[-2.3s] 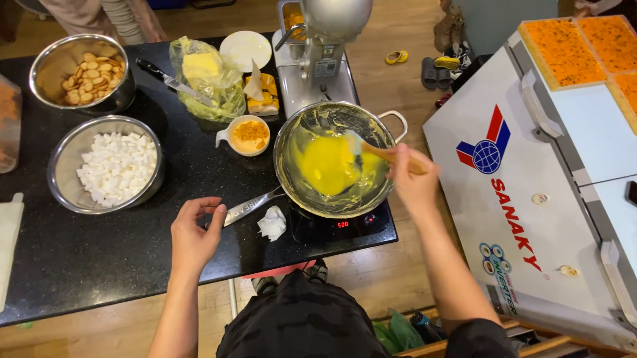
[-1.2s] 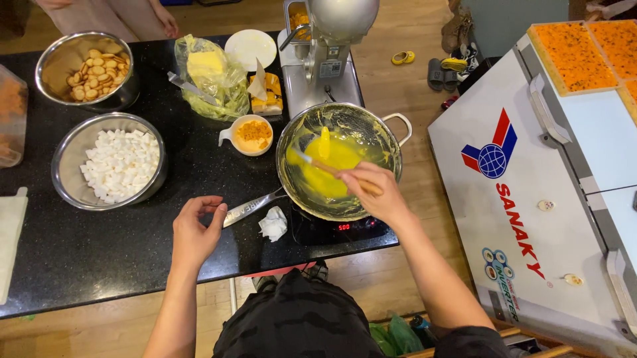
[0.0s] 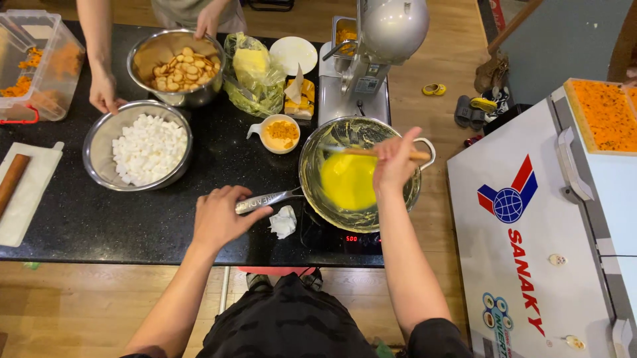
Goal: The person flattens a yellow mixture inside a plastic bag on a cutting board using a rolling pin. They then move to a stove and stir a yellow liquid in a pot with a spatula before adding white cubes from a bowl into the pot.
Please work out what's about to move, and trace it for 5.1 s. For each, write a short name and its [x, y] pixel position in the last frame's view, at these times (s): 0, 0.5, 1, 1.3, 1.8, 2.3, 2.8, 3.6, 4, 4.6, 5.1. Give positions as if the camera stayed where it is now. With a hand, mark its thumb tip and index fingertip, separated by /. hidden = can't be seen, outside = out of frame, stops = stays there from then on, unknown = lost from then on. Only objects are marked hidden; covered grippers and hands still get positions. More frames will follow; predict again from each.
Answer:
wooden-handled spatula with light blue head: [374, 152] [385, 117] [353, 103] [336, 105] [300, 129] [285, 163] [307, 213] [443, 175] [425, 133] [452, 188] [396, 249]
steel pan with long handle: [358, 173] [357, 180] [356, 187] [355, 187] [354, 187] [356, 181] [356, 181] [360, 182] [359, 182] [357, 181] [356, 179]
left hand: [264, 207]/[249, 194] [259, 211]/[248, 209] [253, 217]/[247, 208] [254, 212]/[248, 202] [253, 210]/[247, 200] [256, 208]/[247, 197] [246, 201]/[242, 175] [267, 211]/[254, 184] [267, 206]/[255, 192] [253, 208]/[236, 182] [252, 205]/[237, 177]
right hand: [425, 131]/[397, 155] [401, 58]/[390, 89] [349, 42]/[345, 70] [326, 53]/[325, 81] [273, 86]/[284, 115] [249, 155]/[285, 164] [277, 248]/[312, 238] [450, 165]/[460, 179] [461, 107]/[458, 132] [502, 164]/[480, 194] [456, 256]/[421, 267]

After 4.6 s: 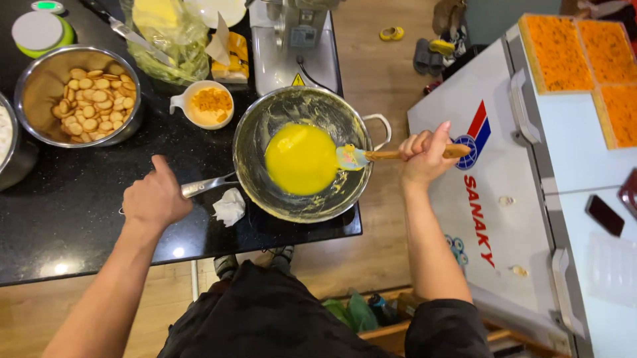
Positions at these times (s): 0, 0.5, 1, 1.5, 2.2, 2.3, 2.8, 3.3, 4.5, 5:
wooden-handled spatula with light blue head: [400, 154] [344, 228] [335, 182] [306, 211] [349, 207] [349, 213] [340, 195] [340, 197] [352, 271] [359, 231]
steel pan with long handle: [303, 153] [299, 152] [291, 160] [294, 161] [294, 161] [294, 161] [296, 162] [296, 162] stops
left hand: [187, 198]/[161, 170] [183, 196]/[158, 165] [197, 215]/[177, 191] [177, 188]/[161, 179] [182, 189]/[172, 190] [187, 190]/[175, 190] [192, 193]/[177, 191] [192, 194]/[177, 192] [201, 211]/[175, 196] [204, 211]/[176, 196]
right hand: [449, 124]/[428, 158] [404, 229]/[370, 244] [380, 188]/[360, 204] [286, 240]/[300, 251] [363, 216]/[354, 214] [361, 226]/[353, 219] [342, 223]/[334, 218] [345, 215]/[339, 210] [365, 302]/[355, 299] [374, 253]/[364, 252]

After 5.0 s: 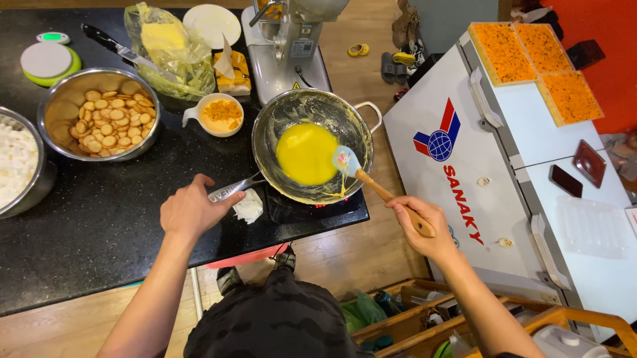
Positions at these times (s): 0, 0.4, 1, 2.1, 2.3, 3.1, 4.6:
wooden-handled spatula with light blue head: [382, 192] [371, 199] [340, 158] [353, 147] [334, 148] [360, 215] [338, 157]
left hand: [243, 194]/[210, 188] [244, 195]/[211, 189] [244, 195]/[212, 189] [172, 203]/[165, 211] [164, 198]/[163, 206] [239, 194]/[218, 188] [239, 201]/[218, 188]
right hand: [397, 208]/[389, 209] [383, 207]/[377, 214] [349, 174]/[346, 164] [367, 156]/[364, 179] [338, 162]/[342, 182] [363, 256]/[384, 271] [355, 164]/[355, 193]

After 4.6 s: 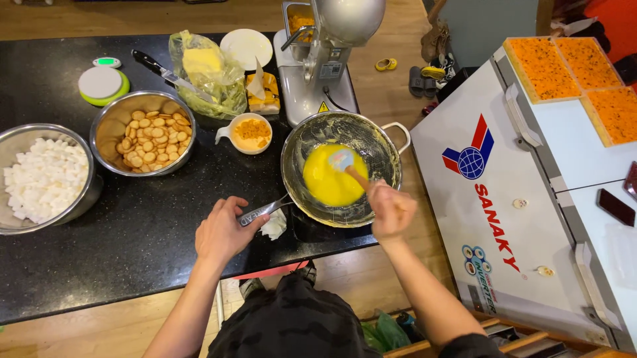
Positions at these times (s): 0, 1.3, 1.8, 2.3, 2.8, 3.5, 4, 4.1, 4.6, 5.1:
wooden-handled spatula with light blue head: [365, 183] [396, 220] [402, 210] [400, 199] [375, 194] [384, 189] [395, 184] [377, 176] [370, 189] [395, 187]
left hand: [265, 221]/[246, 207] [269, 223]/[247, 210] [270, 222]/[249, 210] [271, 222]/[249, 210] [271, 221]/[249, 211] [268, 223]/[253, 211] [267, 222]/[248, 210] [262, 217]/[241, 207] [154, 179]/[151, 195] [149, 164]/[136, 173]
right hand: [382, 191]/[381, 220] [403, 256]/[432, 268] [407, 199]/[431, 229] [414, 202]/[426, 228] [393, 210]/[394, 234] [395, 191]/[398, 216] [401, 183]/[404, 210] [387, 178]/[388, 202] [394, 180]/[399, 207] [407, 173]/[411, 201]

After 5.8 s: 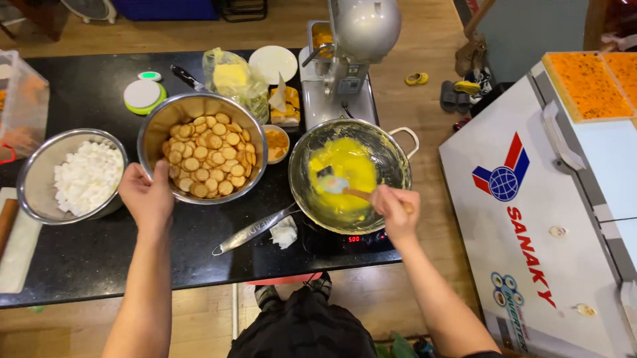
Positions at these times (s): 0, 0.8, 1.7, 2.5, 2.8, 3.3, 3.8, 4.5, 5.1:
wooden-handled spatula with light blue head: [365, 195] [371, 189] [368, 184] [385, 189] [400, 194] [409, 203] [425, 208] [412, 157] [368, 182]
steel bowl of round crackers: [203, 148] [183, 144] [172, 115] stops
large steel marshmallow bowl: [74, 176] [74, 176] [87, 185] [286, 123] [320, 133] [335, 115] [319, 101] [112, 173] [115, 186]
left hand: [158, 164]/[154, 179] [173, 162]/[177, 174] [86, 215]/[81, 220] [239, 143]/[242, 153] [281, 140]/[278, 156] [306, 140]/[302, 149] [275, 140]/[274, 149] [120, 217]/[111, 210] [115, 218]/[115, 216]
right hand: [383, 184]/[385, 214] [394, 191]/[393, 217] [392, 181]/[389, 206] [400, 185]/[395, 209] [411, 184]/[408, 212] [426, 190]/[423, 222] [471, 191]/[453, 225] [458, 143]/[449, 160] [370, 167]/[368, 189]

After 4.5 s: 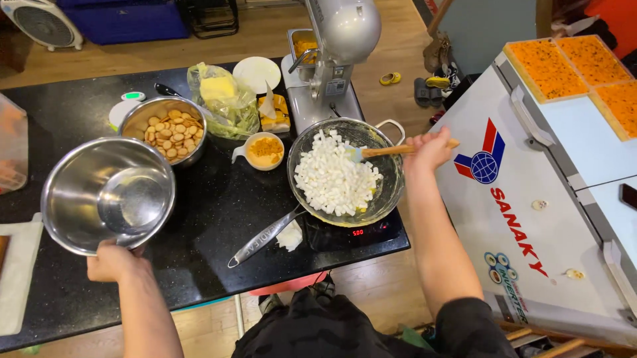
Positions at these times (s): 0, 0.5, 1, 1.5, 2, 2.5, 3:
wooden-handled spatula with light blue head: [401, 149] [365, 175] [434, 161] [429, 161] [421, 147] [395, 142] [402, 162]
large steel marshmallow bowl: [108, 196] [110, 209] [115, 209] stops
left hand: [119, 241]/[109, 235] [113, 243]/[112, 241] [225, 236]/[210, 233] [391, 260]/[369, 230] [293, 221]/[280, 217] [288, 232]/[270, 231] [289, 236]/[275, 244]
right hand: [442, 131]/[436, 148] [366, 160]/[365, 182] [487, 131]/[466, 164] [483, 138]/[457, 165] [467, 128]/[444, 152] [422, 101]/[426, 128] [416, 141]/[417, 173]

